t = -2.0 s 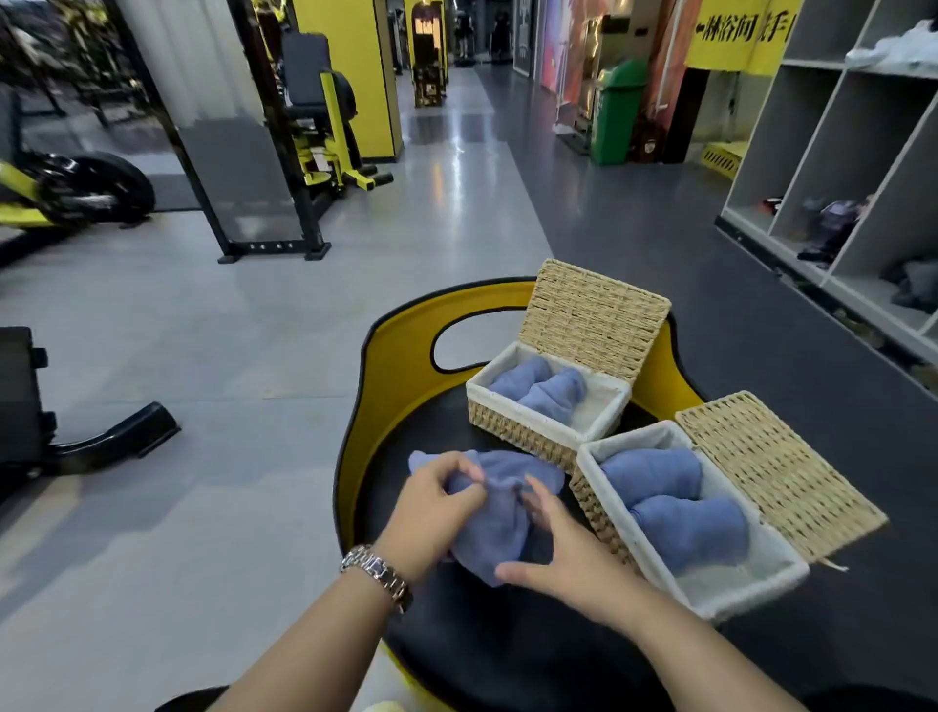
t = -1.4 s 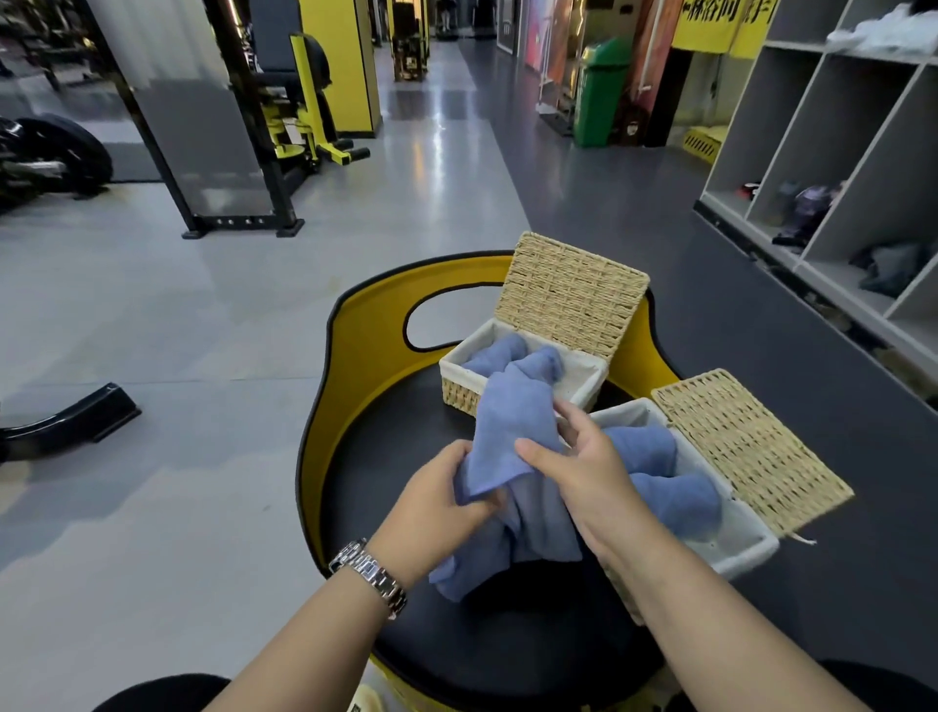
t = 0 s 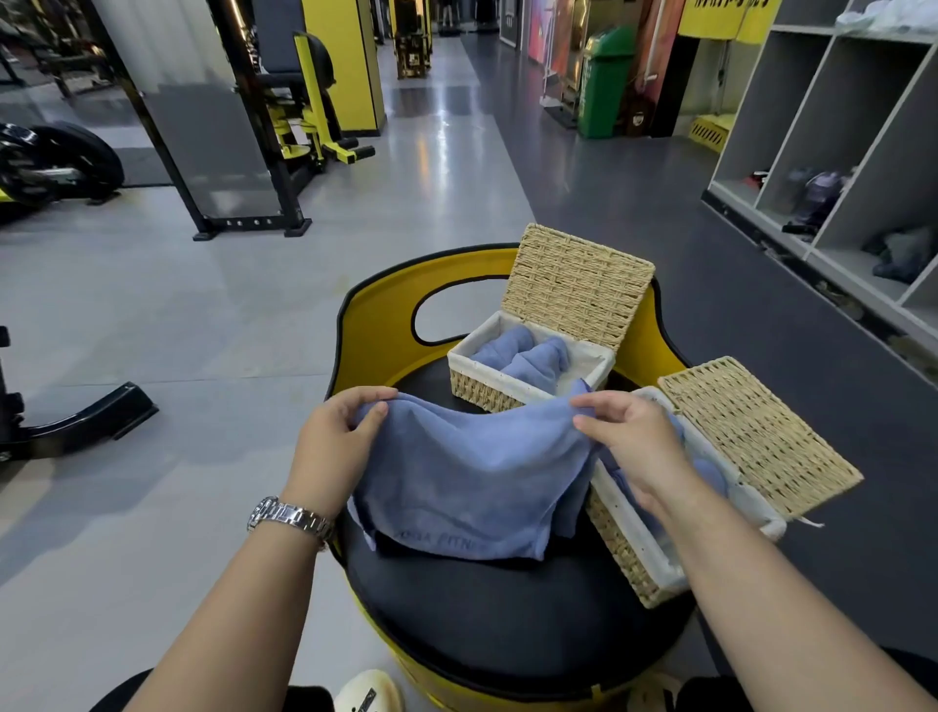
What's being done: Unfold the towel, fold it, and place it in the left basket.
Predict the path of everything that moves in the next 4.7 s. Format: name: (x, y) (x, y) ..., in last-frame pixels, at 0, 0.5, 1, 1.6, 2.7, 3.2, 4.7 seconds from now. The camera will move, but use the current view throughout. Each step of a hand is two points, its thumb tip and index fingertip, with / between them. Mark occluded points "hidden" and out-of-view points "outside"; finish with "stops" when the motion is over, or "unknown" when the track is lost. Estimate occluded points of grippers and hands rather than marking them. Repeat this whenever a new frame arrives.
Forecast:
blue towel: (472, 477) (487, 440) (488, 437) (502, 441) (536, 637) (460, 487) (451, 513)
left hand: (383, 401)/(398, 390) (348, 377)/(371, 346) (299, 305)/(299, 243) (266, 308)/(262, 248) (259, 437)/(228, 455) (361, 409)/(350, 411) (383, 502)/(351, 456)
right hand: (573, 420)/(567, 398) (630, 354)/(628, 329) (718, 283)/(724, 264) (744, 290)/(757, 241) (790, 401)/(786, 398) (569, 399)/(569, 399) (537, 571)/(523, 556)

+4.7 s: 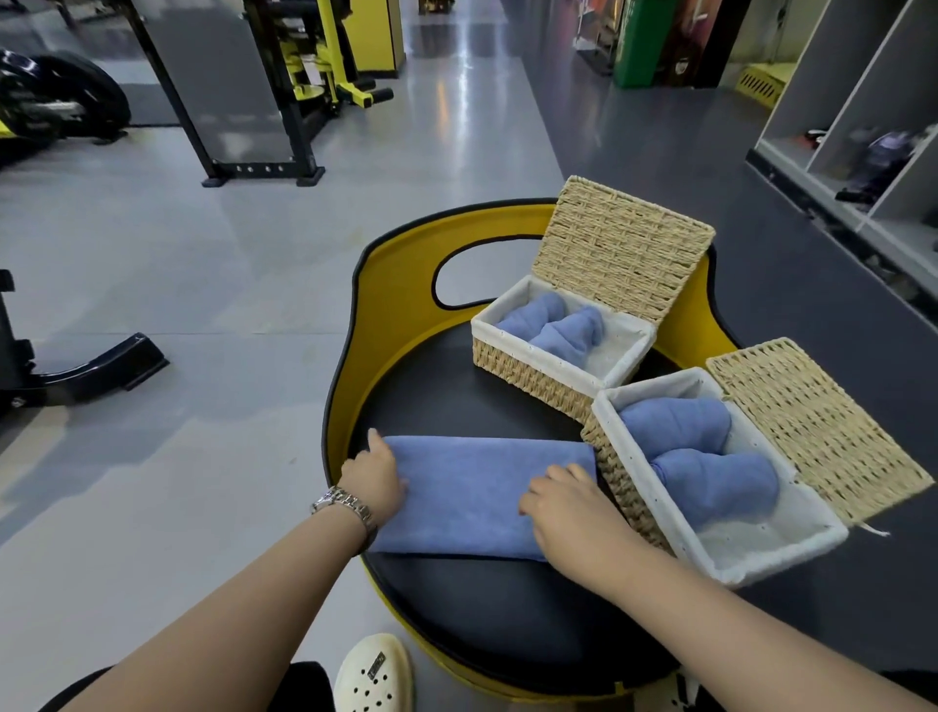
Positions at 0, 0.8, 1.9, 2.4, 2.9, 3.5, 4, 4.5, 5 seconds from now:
blue towel: (472, 495) (564, 499) (507, 524) (512, 515) (517, 539) (559, 436) (607, 306) (612, 339) (609, 353)
left hand: (399, 478)/(367, 427) (566, 470)/(569, 417) (468, 510)/(440, 452) (445, 510)/(461, 505) (490, 547)/(490, 495) (532, 480)/(531, 433) (577, 342)/(566, 317) (609, 370)/(600, 333) (594, 372)/(592, 349)
right hand: (563, 561)/(550, 546) (556, 451)/(557, 465) (533, 496)/(553, 429) (577, 498)/(562, 492) (551, 547)/(536, 496) (604, 412)/(582, 394) (628, 309)/(613, 296) (623, 326)/(605, 323) (614, 333)/(620, 343)

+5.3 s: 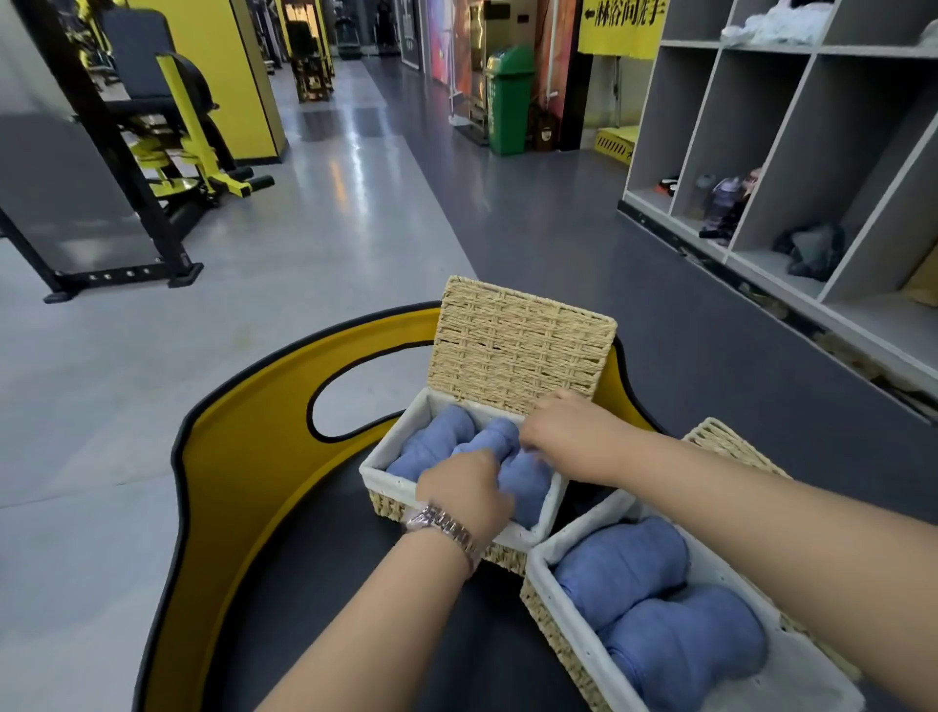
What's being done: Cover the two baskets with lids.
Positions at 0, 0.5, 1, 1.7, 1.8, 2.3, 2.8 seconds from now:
wicker basket lid: (520, 348) (520, 352) (477, 425) (480, 457) stops
wicker basket lid: (762, 492) (762, 492) (762, 492) (762, 492) (770, 524) (758, 518) (748, 580)
left hand: (503, 487)/(500, 482) (467, 573)/(466, 560) (511, 593)/(535, 522) (556, 641)/(586, 578) (569, 709)/(603, 649) (596, 695)/(608, 674) outside/(621, 685)
right hand: (543, 441)/(540, 457) (607, 326)/(615, 316) (559, 476)/(550, 471) (701, 515)/(680, 515) (789, 518)/(759, 503) outside/(925, 563) outside/(856, 705)

